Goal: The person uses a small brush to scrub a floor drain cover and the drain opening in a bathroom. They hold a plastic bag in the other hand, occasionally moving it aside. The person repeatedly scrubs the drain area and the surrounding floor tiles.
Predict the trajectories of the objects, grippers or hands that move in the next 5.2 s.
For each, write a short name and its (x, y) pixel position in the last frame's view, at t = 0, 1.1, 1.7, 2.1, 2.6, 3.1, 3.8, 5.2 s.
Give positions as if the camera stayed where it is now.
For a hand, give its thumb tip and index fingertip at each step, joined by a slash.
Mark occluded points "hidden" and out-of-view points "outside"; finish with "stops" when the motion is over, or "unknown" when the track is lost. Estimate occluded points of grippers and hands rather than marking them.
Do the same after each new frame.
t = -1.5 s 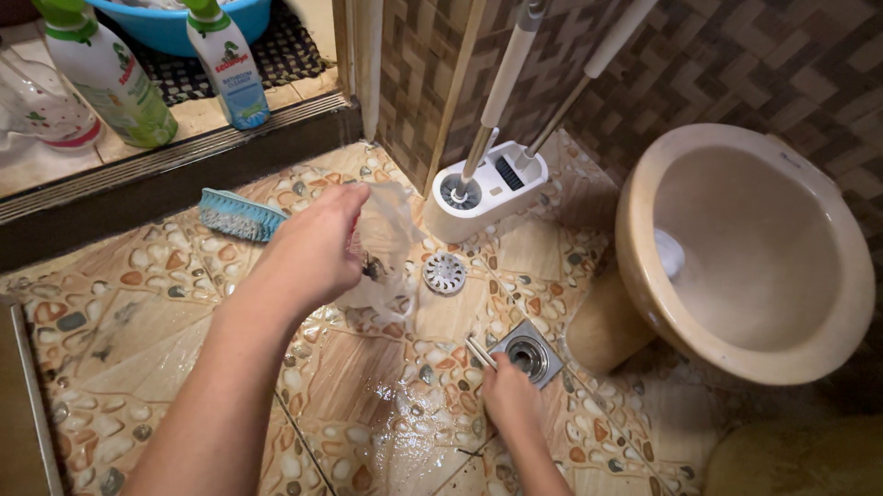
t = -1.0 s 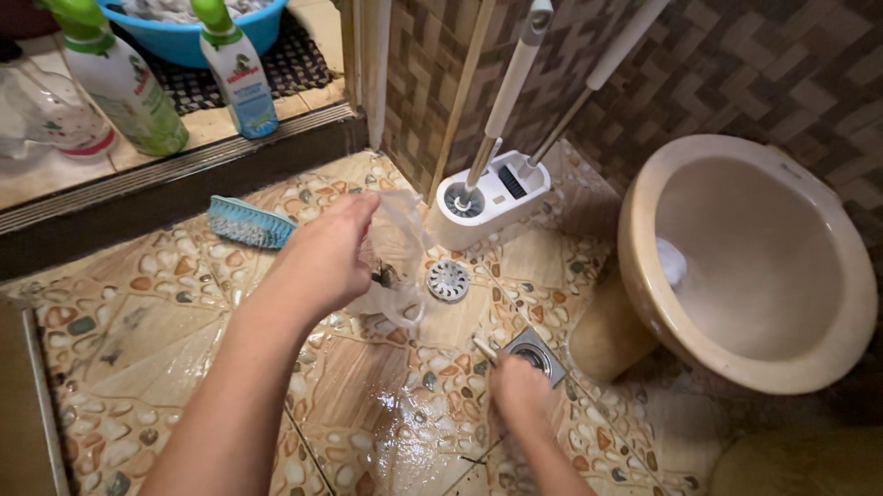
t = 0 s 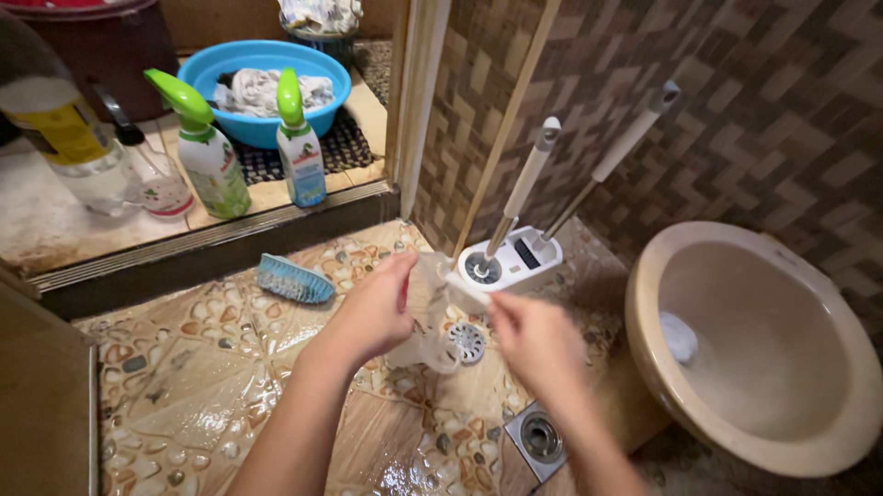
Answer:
clear plastic bag with debris: (429, 311) (401, 309) (401, 306) (392, 314) (405, 311) (397, 314) (399, 316) (393, 311)
small white tweezer-like cleaning tool: (469, 291) (470, 350) (476, 345) (480, 342) (482, 358) (476, 362) (490, 337) (501, 358)
left hand: (398, 308)/(414, 253) (369, 301)/(382, 255) (367, 309)/(377, 260) (365, 314)/(375, 255) (368, 317)/(382, 259) (370, 319)/(384, 261) (369, 326)/(382, 268) (363, 318)/(372, 257)
right hand: (494, 312)/(493, 301) (483, 366)/(488, 355) (464, 350)/(468, 351) (505, 343)/(502, 346) (496, 371)/(504, 367) (495, 375)/(497, 374) (505, 350)/(505, 350) (514, 376)/(517, 362)

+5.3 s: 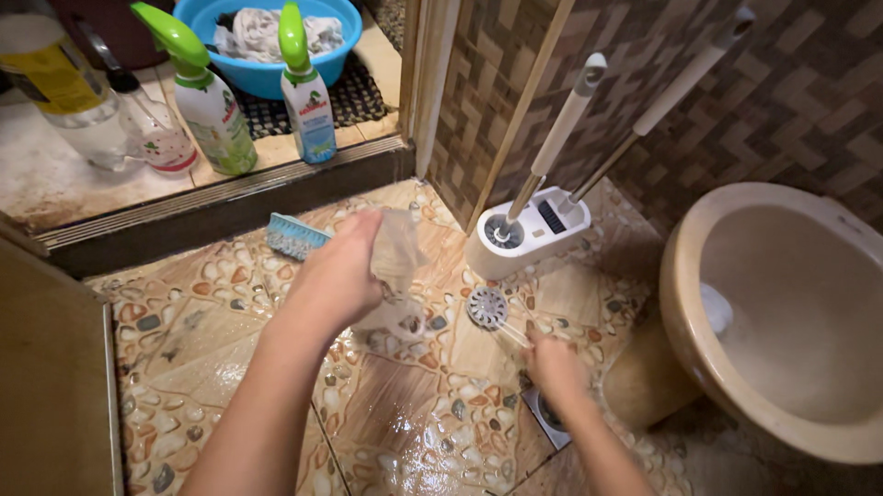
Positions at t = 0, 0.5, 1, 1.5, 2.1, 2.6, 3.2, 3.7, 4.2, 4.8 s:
clear plastic bag with debris: (396, 273) (402, 267) (401, 268) (405, 268) (404, 268) (404, 270) (406, 273) (416, 275) stops
small white tweezer-like cleaning tool: (513, 333) (486, 330) (484, 320) (491, 317) (486, 316) (492, 314) (506, 292) (512, 300) (487, 331) (490, 332)
left hand: (367, 277)/(377, 207) (367, 269)/(374, 207) (370, 272)/(376, 207) (369, 277)/(378, 210) (374, 279)/(377, 211) (375, 277)/(381, 211) (375, 278)/(388, 216) (380, 281)/(391, 218) stops
right hand: (526, 351)/(531, 341) (501, 354)/(504, 335) (491, 334)/(496, 332) (499, 328)/(501, 328) (498, 328)/(501, 329) (507, 326)/(508, 329) (520, 311)/(521, 305) (520, 320)/(525, 306) (496, 348)/(502, 339) (499, 343)/(501, 344)

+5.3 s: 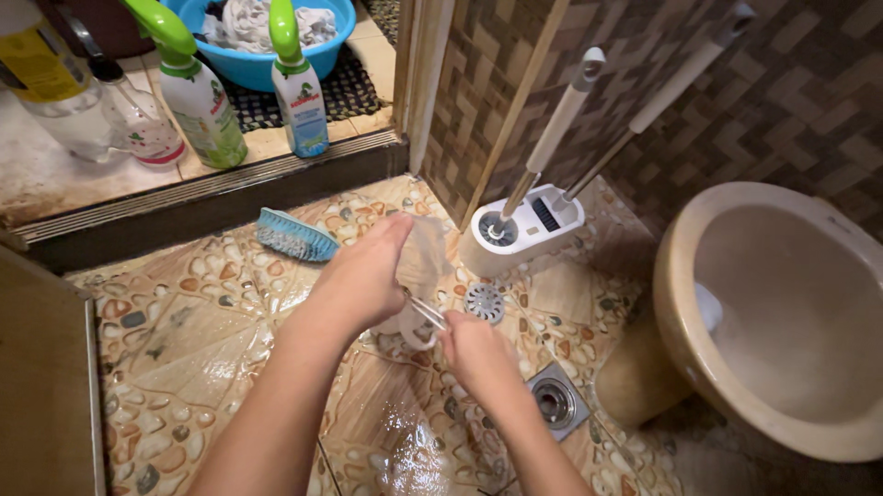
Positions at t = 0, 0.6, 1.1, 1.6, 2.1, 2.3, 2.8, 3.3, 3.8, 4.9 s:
clear plastic bag with debris: (421, 278) (452, 293) (456, 298) (456, 297) (457, 297) (457, 296) (458, 295) (459, 294) (461, 295) (490, 303)
small white tweezer-like cleaning tool: (429, 314) (596, 422) (570, 421) (560, 422) (558, 415) (557, 413) (558, 419) (554, 415) (549, 411) (566, 352)
left hand: (390, 286)/(405, 216) (418, 282)/(437, 232) (418, 297)/(445, 228) (421, 296)/(445, 229) (422, 297)/(445, 230) (423, 296)/(448, 229) (420, 296)/(444, 228) (422, 297)/(446, 227) (426, 299)/(449, 229) (448, 296)/(482, 235)
right hand: (448, 326)/(450, 311) (601, 435)/(609, 428) (587, 425)/(596, 420) (580, 423)/(582, 415) (572, 422)/(578, 423) (572, 420)/(575, 417) (577, 428)/(572, 419) (564, 427)/(572, 410) (571, 420)/(565, 422) (573, 372)/(578, 354)

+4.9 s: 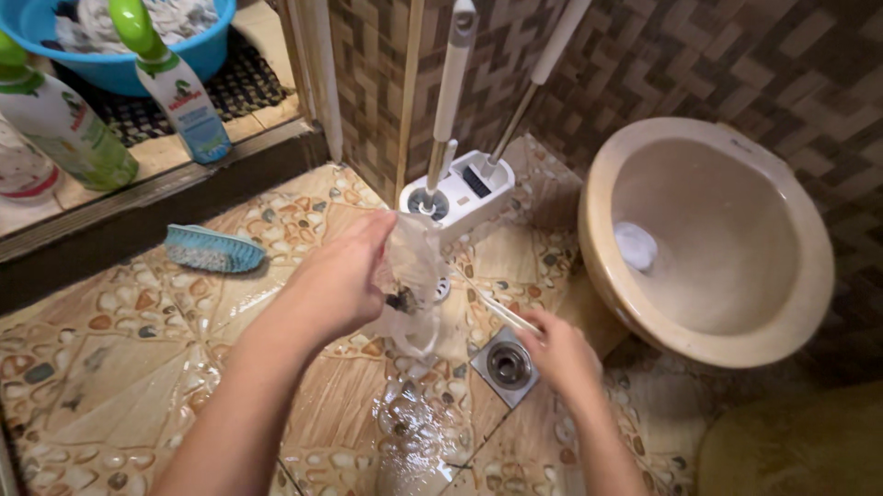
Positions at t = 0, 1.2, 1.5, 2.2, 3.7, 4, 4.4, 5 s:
small white tweezer-like cleaning tool: (509, 316) (524, 364) (509, 370) (528, 368) (527, 381) (522, 380) (524, 383) (514, 371)
right hand: (517, 334)/(521, 316) (533, 371)/(542, 372) (517, 375)/(522, 372) (548, 368)/(550, 369) (550, 368)/(550, 365) (543, 369)/(543, 368) (547, 375)/(545, 371) (530, 371)/(528, 368)

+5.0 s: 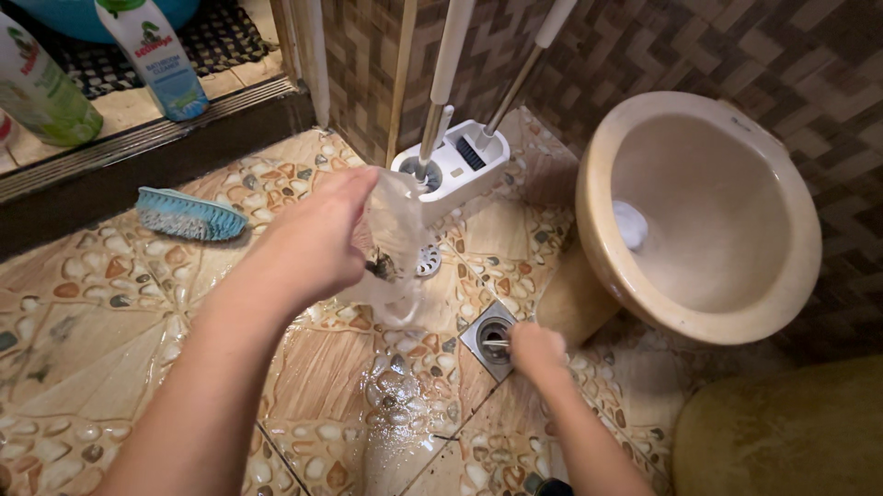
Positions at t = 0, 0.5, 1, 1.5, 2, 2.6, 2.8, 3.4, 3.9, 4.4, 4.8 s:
clear plastic bag with debris: (392, 248) (328, 226) (316, 229) (311, 234) (305, 246) (289, 236) (289, 241) (313, 249) (325, 234) stops
small white tweezer-like cleaning tool: (497, 344) (442, 280) (409, 289) (371, 280) (387, 214) (389, 283) (372, 281) (380, 231) (432, 269) (422, 280) (423, 268)
left hand: (341, 249)/(369, 172) (291, 244)/(292, 150) (271, 247)/(277, 150) (268, 252)/(273, 155) (264, 257)/(265, 172) (256, 259)/(249, 180) (258, 260)/(249, 173) (281, 265)/(279, 182) (282, 238)/(278, 169) (285, 253)/(283, 166) (285, 247)/(276, 162)
right hand: (512, 344)/(510, 341) (457, 290)/(459, 277) (420, 302)/(422, 288) (384, 286)/(388, 286) (409, 225)/(410, 219) (400, 294)/(406, 284) (386, 292)/(393, 289) (399, 243)/(405, 240) (446, 283)/(448, 269) (444, 306)/(439, 283) (448, 292)/(441, 278)

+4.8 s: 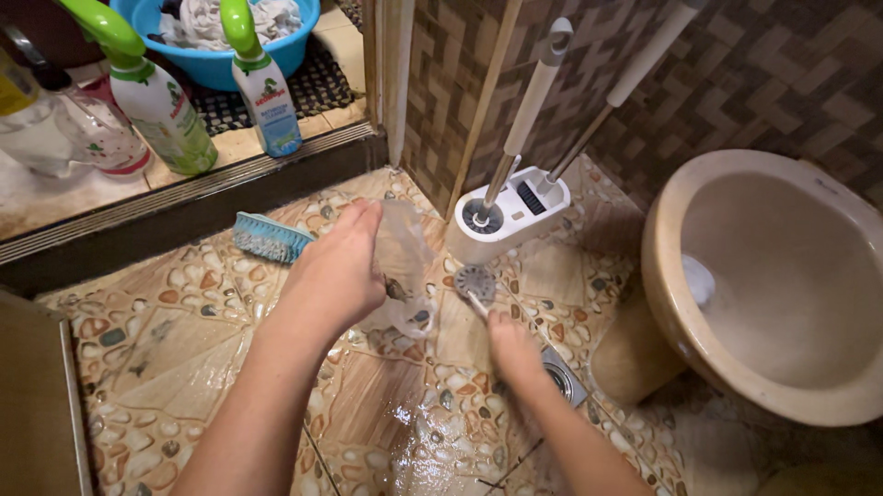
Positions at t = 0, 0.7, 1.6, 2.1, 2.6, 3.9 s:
clear plastic bag with debris: (402, 269) (404, 271) (407, 272) (407, 273) (420, 275) (440, 278)
small white tweezer-like cleaning tool: (479, 306) (534, 312) (526, 331) (522, 319) (546, 379) (568, 405)
round slotted metal drain cover: (475, 284) (514, 309) (514, 308) (514, 308) (529, 356) (543, 393)
left hand: (370, 278)/(372, 202) (366, 280)/(374, 205) (372, 279)/(381, 204) (371, 285)/(380, 209) (389, 281)/(400, 208) (406, 283)/(422, 208)
right hand: (502, 332)/(496, 318) (542, 328)/(542, 330) (538, 347)/(542, 334) (538, 334)/(538, 330) (548, 385)/(542, 385) (574, 421)/(579, 413)

